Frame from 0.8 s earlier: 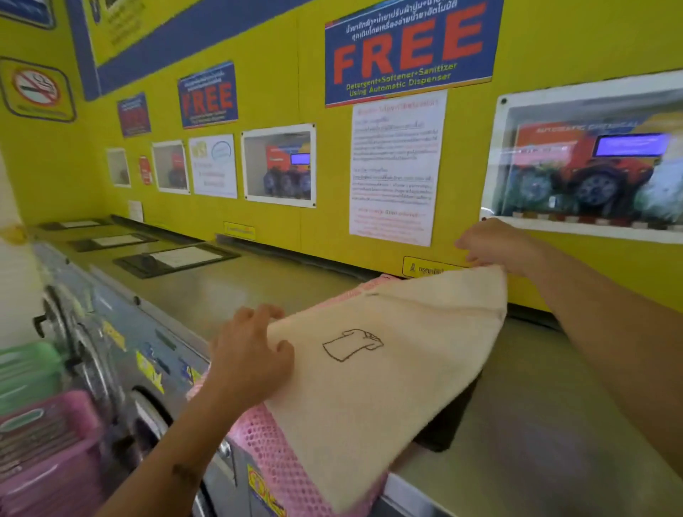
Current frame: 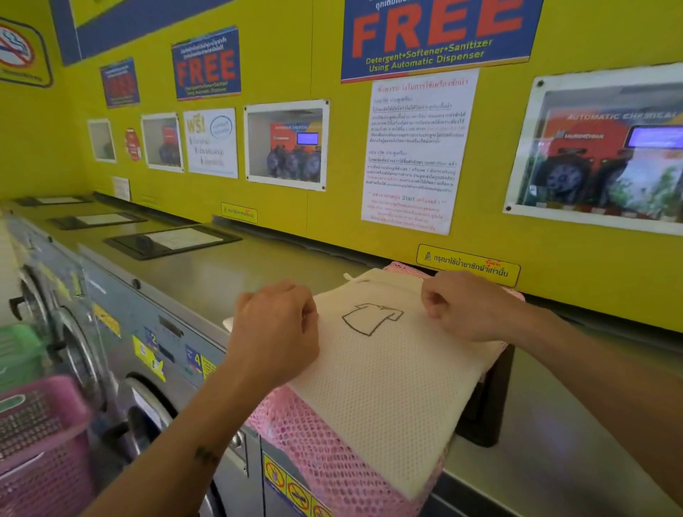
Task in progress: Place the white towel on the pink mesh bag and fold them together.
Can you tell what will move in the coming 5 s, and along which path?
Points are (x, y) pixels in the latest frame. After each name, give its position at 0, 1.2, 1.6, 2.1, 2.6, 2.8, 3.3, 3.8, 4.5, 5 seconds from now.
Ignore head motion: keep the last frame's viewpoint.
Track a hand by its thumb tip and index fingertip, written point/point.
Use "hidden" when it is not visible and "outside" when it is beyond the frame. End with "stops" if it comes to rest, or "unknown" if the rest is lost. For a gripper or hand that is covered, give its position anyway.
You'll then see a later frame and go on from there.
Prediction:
white towel with shirt print: (386, 362) (379, 353) (401, 353) (396, 363) (407, 222) (422, 216) hidden hidden (474, 341) (417, 376)
pink mesh bag: (320, 453) (312, 438) (366, 455) (319, 448) (397, 292) (403, 289) (404, 305) (390, 315) (395, 308) (379, 327)
left hand: (310, 313)/(311, 321) (269, 411)/(295, 367) (311, 474)/(333, 362) (276, 416)/(300, 378) (322, 243)/(348, 234) (355, 232)/(370, 205) (408, 330)/(390, 286) (382, 276)/(382, 277) (332, 287)/(316, 283) (333, 306)/(320, 259)
right hand: (440, 311)/(434, 320) (385, 435)/(331, 384) (410, 455)/(363, 387) (405, 475)/(332, 405) (449, 263)/(431, 235) (456, 254)/(451, 223) (431, 290)/(420, 289) (405, 289)/(397, 281) (430, 293)/(423, 268) (408, 315)/(397, 278)

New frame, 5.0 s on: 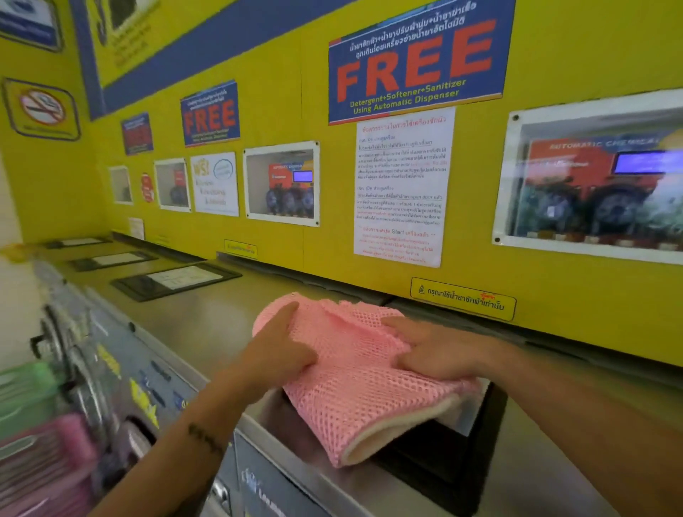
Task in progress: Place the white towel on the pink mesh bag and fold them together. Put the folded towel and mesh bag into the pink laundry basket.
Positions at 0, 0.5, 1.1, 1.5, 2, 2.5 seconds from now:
white towel with shirt print: (400, 426) (385, 435) (253, 514) outside outside outside
pink mesh bag: (357, 373) (337, 381) (220, 420) outside outside outside
left hand: (310, 351)/(300, 301) (288, 372)/(278, 331) (126, 381)/(142, 328) outside outside outside
right hand: (388, 359)/(380, 318) (367, 364)/(366, 307) (278, 357)/(234, 316) outside outside outside

